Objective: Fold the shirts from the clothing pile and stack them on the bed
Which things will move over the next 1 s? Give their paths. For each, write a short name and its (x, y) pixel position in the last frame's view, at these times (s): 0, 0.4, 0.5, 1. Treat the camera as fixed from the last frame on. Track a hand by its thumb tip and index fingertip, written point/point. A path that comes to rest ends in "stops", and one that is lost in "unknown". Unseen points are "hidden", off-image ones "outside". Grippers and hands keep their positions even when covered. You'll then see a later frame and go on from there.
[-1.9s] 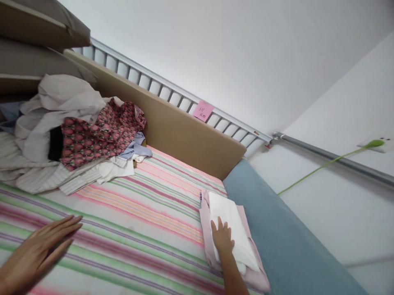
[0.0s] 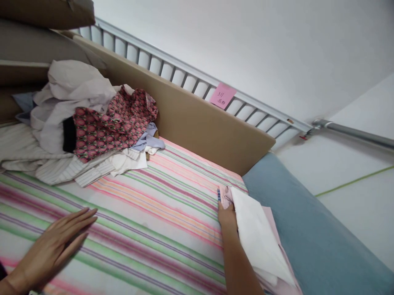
right hand: (221, 202)/(234, 203) (222, 210)/(234, 205) (218, 221)/(228, 213) (236, 250)/(244, 240)

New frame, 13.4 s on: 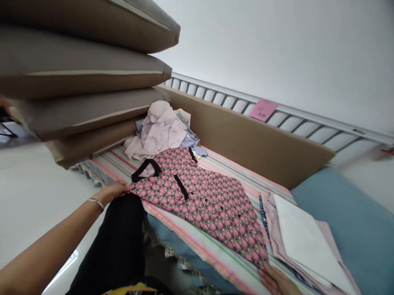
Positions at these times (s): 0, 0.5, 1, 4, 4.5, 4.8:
pink floral shirt with black trim: (200, 201) (199, 200) (199, 198) (197, 200) (199, 201) (190, 201)
right hand: (263, 263)/(265, 263) (258, 262)/(266, 267) (263, 251)/(264, 250) (236, 244)/(239, 234) (236, 238)/(240, 230) (237, 236)/(240, 229)

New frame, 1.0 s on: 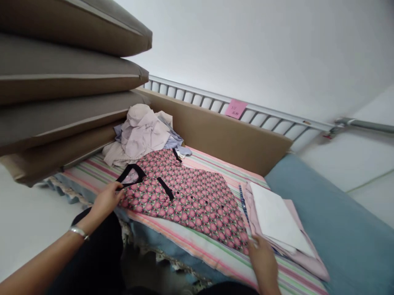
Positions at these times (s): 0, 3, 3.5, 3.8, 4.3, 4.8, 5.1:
pink floral shirt with black trim: (183, 197) (183, 199) (184, 199) (176, 201) (171, 201) (175, 200) (176, 200)
left hand: (125, 191)/(124, 189) (167, 151)/(167, 152) (148, 180)/(153, 182) (145, 184)/(148, 184) (148, 181)/(151, 182) (146, 175)/(151, 175) (140, 172)/(146, 168)
right hand: (242, 235)/(244, 234) (222, 234)/(224, 224) (221, 228)/(224, 221) (221, 226)/(224, 220) (227, 201)/(223, 197) (233, 194)/(230, 194) (225, 201)/(220, 199)

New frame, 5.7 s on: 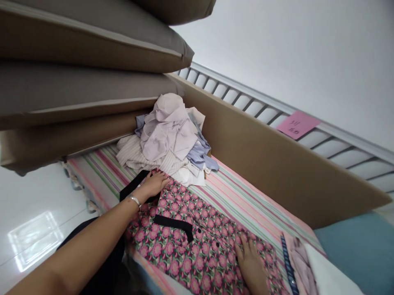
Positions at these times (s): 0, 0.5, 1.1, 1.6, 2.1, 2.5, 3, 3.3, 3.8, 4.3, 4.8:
pink floral shirt with black trim: (197, 242) (192, 232) (183, 223) (184, 226) (182, 222) (183, 224) (186, 222) (183, 223) (178, 221) (184, 224) (189, 238)
left hand: (169, 180)/(170, 179) (160, 174)/(159, 181) (158, 176)/(162, 178) (159, 172)/(160, 167) (157, 168)/(162, 163) (175, 187)/(178, 182) (176, 185)/(177, 183) (171, 193)/(175, 194) (157, 173)/(159, 171) (168, 180)/(172, 177) (187, 212)/(190, 198)
right hand: (240, 251)/(236, 239) (161, 224)/(160, 212) (166, 226)/(162, 225) (154, 228)/(158, 222) (159, 227)/(158, 231) (168, 210)/(175, 199) (178, 197)/(180, 190) (171, 171)/(169, 170) (168, 173)/(167, 174) (176, 178)/(175, 175) outside

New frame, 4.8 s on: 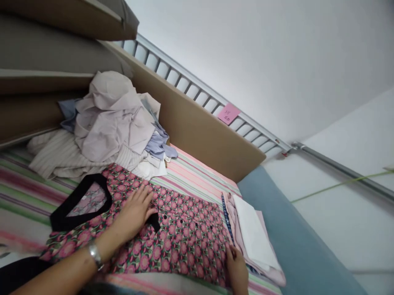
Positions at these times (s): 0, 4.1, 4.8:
pink floral shirt with black trim: (157, 229) (189, 270) (191, 268)
left hand: (151, 208)/(153, 193) (186, 292)/(191, 260) (169, 261)/(173, 237)

